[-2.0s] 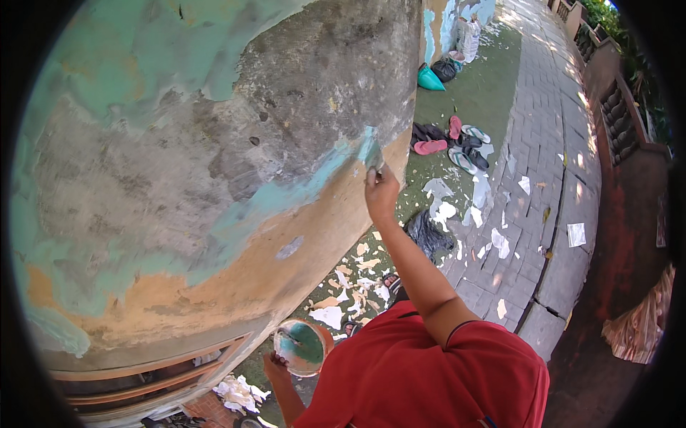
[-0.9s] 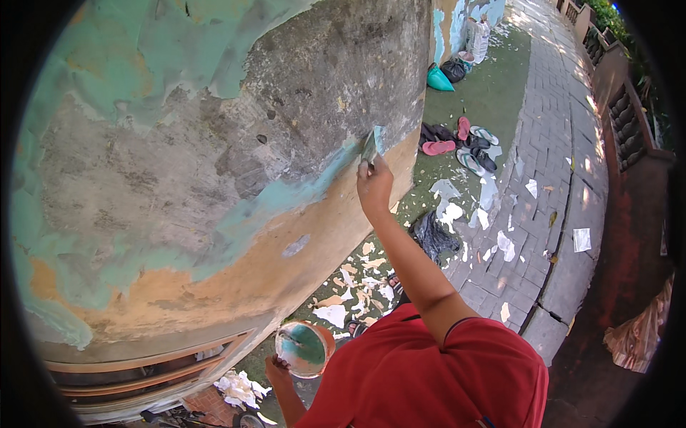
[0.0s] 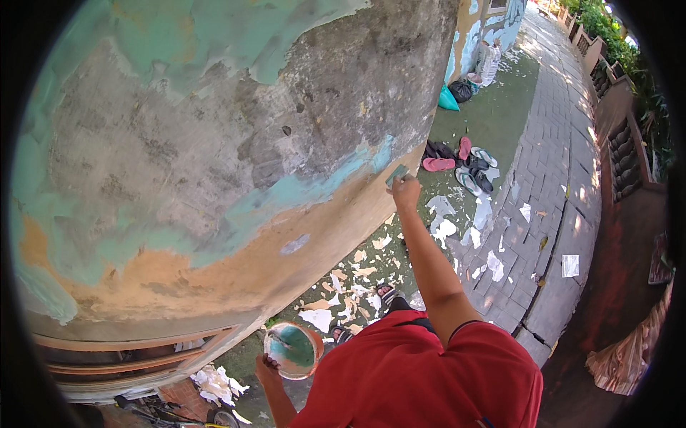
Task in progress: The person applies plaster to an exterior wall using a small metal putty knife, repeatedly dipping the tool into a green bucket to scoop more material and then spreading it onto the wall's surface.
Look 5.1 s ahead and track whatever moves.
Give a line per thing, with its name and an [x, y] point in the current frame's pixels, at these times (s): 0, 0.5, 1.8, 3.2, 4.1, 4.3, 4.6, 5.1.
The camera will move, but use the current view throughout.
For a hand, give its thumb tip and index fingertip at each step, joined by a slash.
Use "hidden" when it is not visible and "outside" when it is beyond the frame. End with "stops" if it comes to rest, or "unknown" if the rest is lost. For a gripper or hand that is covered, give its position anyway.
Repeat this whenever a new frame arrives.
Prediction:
flat metal putty knife: [397, 177] [397, 166] [384, 187] [393, 176] [380, 181] [388, 178] [363, 207] [333, 285]
small bucket of green plaster: [293, 350] [293, 351] [290, 353] [293, 353] [293, 355] [293, 351] [290, 344] [295, 332]
left hand: [257, 355]/[266, 355] [257, 356]/[266, 356] [254, 358]/[263, 359] [255, 358]/[264, 359] [257, 358]/[266, 358] [259, 352]/[268, 352] [259, 344]/[268, 345] [277, 323]/[287, 325]
right hand: [396, 175]/[395, 176] [394, 169]/[392, 171] [378, 190]/[379, 192] [385, 182]/[386, 183] [376, 188]/[377, 188] [385, 183]/[386, 185] [360, 215]/[360, 216] [343, 290]/[352, 290]

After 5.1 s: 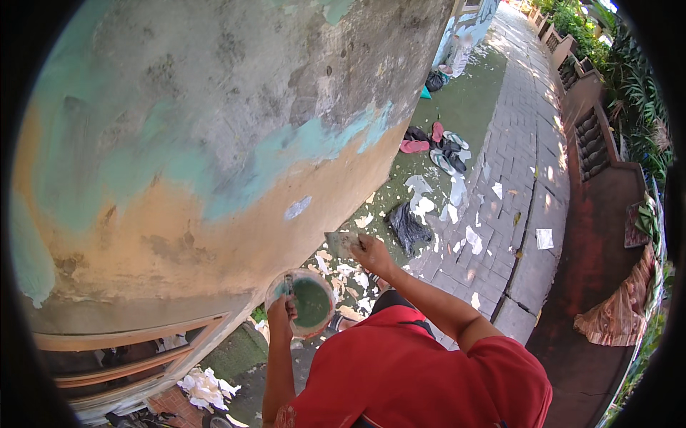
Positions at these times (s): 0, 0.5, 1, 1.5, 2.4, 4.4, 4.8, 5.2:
flat metal putty knife: [342, 244] [326, 272] [327, 269] [328, 265] [378, 112] [391, 116] [369, 120] [376, 112]
small bucket of green plaster: [301, 303] [321, 279] [337, 264] [340, 256] [299, 304] [292, 320] [290, 323] [292, 318]
left hand: [281, 295]/[292, 297] [298, 258]/[317, 266] [309, 243]/[329, 249] [300, 244]/[317, 246] [257, 301]/[267, 302] [246, 327]/[258, 326] stops
right hand: [353, 247]/[360, 248] [339, 273]/[339, 272] [329, 276]/[327, 276] [333, 262]/[330, 259] [369, 131]/[377, 112] [388, 128]/[397, 116] [369, 138]/[378, 122] [366, 127]/[378, 112]

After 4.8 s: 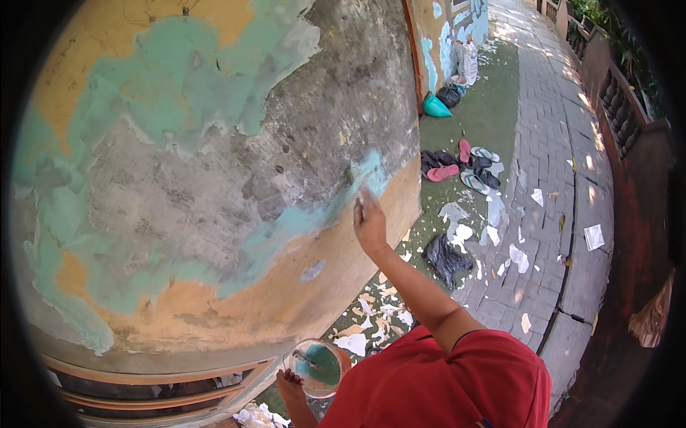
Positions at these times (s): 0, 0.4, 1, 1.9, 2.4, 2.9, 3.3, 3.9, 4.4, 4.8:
flat metal putty knife: [358, 182] [368, 169] [354, 177] [378, 168] [387, 173] [348, 249] [320, 332] [323, 332] stops
small bucket of green plaster: [319, 367] [321, 363] [321, 364] [320, 365] [321, 365] [322, 360] [312, 355] [289, 362] [297, 358] [305, 344]
left hand: [278, 369]/[288, 370] [280, 367]/[290, 367] [282, 369]/[292, 369] [284, 369]/[294, 369] [284, 367]/[294, 368] [290, 361]/[301, 362] [290, 352]/[303, 352] [266, 351]/[288, 349] [269, 349]/[290, 344] [271, 346]/[291, 338]
right hand: [362, 200]/[367, 182] [361, 186]/[369, 169] [349, 194]/[356, 177] [371, 192]/[376, 173] [379, 188]/[387, 175] [349, 259]/[351, 251] [329, 330]/[329, 326] [325, 354]/[327, 351] [330, 354]/[331, 354] [328, 325]/[330, 323]

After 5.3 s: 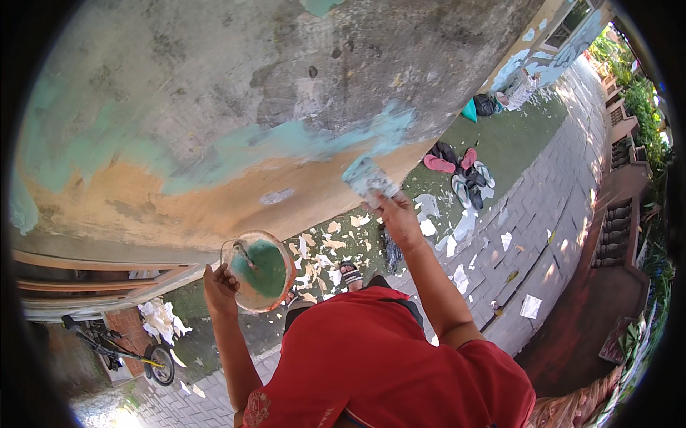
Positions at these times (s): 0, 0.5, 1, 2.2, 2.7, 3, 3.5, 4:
flat metal putty knife: [369, 180] [390, 133] [405, 146] [390, 147] [381, 124] [383, 126] [390, 126] [376, 128]
small bucket of green plaster: [260, 272] [260, 275] [262, 277] [262, 286] stops
left hand: [207, 266]/[225, 265] [212, 269]/[226, 271] [215, 271]/[228, 272] [217, 279]/[230, 281] stops
right hand: [377, 194]/[372, 183] [399, 142]/[394, 134] [411, 158]/[406, 154] [400, 158]/[403, 142] [391, 132]/[393, 126] [391, 135]/[395, 131] [395, 136]/[395, 129] [385, 138]/[384, 129]

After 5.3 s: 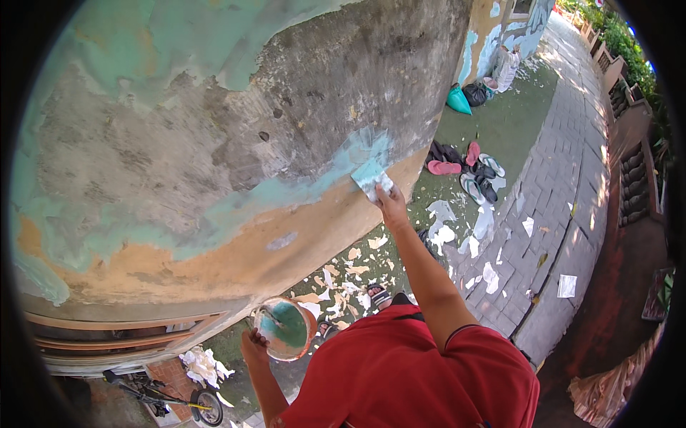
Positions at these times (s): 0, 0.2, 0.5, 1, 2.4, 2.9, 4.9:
flat metal putty knife: [372, 180] [377, 182] [368, 175] [370, 182] [405, 246] [432, 258] [383, 254]
small bucket of green plaster: [285, 328] [286, 328] [286, 329] [284, 329] [301, 322] [320, 318] [379, 257]
left hand: [244, 330]/[255, 330] [244, 331]/[256, 331] [245, 329]/[256, 329] [242, 330]/[254, 330] [266, 323]/[276, 322] [292, 319]/[302, 319] [375, 254]/[376, 256]
right hand: [379, 185]/[379, 180] [385, 187]/[384, 181] [376, 182]/[375, 176] [378, 190]/[376, 185] [410, 248]/[411, 247] [441, 261]/[440, 258] [389, 252]/[388, 248]

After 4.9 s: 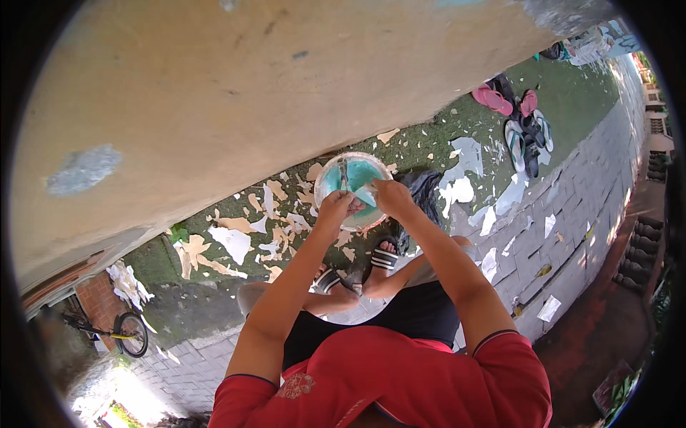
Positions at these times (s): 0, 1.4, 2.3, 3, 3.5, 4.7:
flat metal putty knife: [366, 196] [351, 195] [500, 107] [476, 43] [469, 39] [541, 16]
left hand: [352, 193]/[354, 197] [127, 181]/[102, 193] [108, 182]/[84, 201] [108, 182]/[86, 198] stops
right hand: [377, 194]/[377, 187] [351, 200]/[352, 197] [509, 125]/[506, 107] [463, 80]/[484, 54] [454, 71]/[480, 48] [509, 49]/[542, 30]

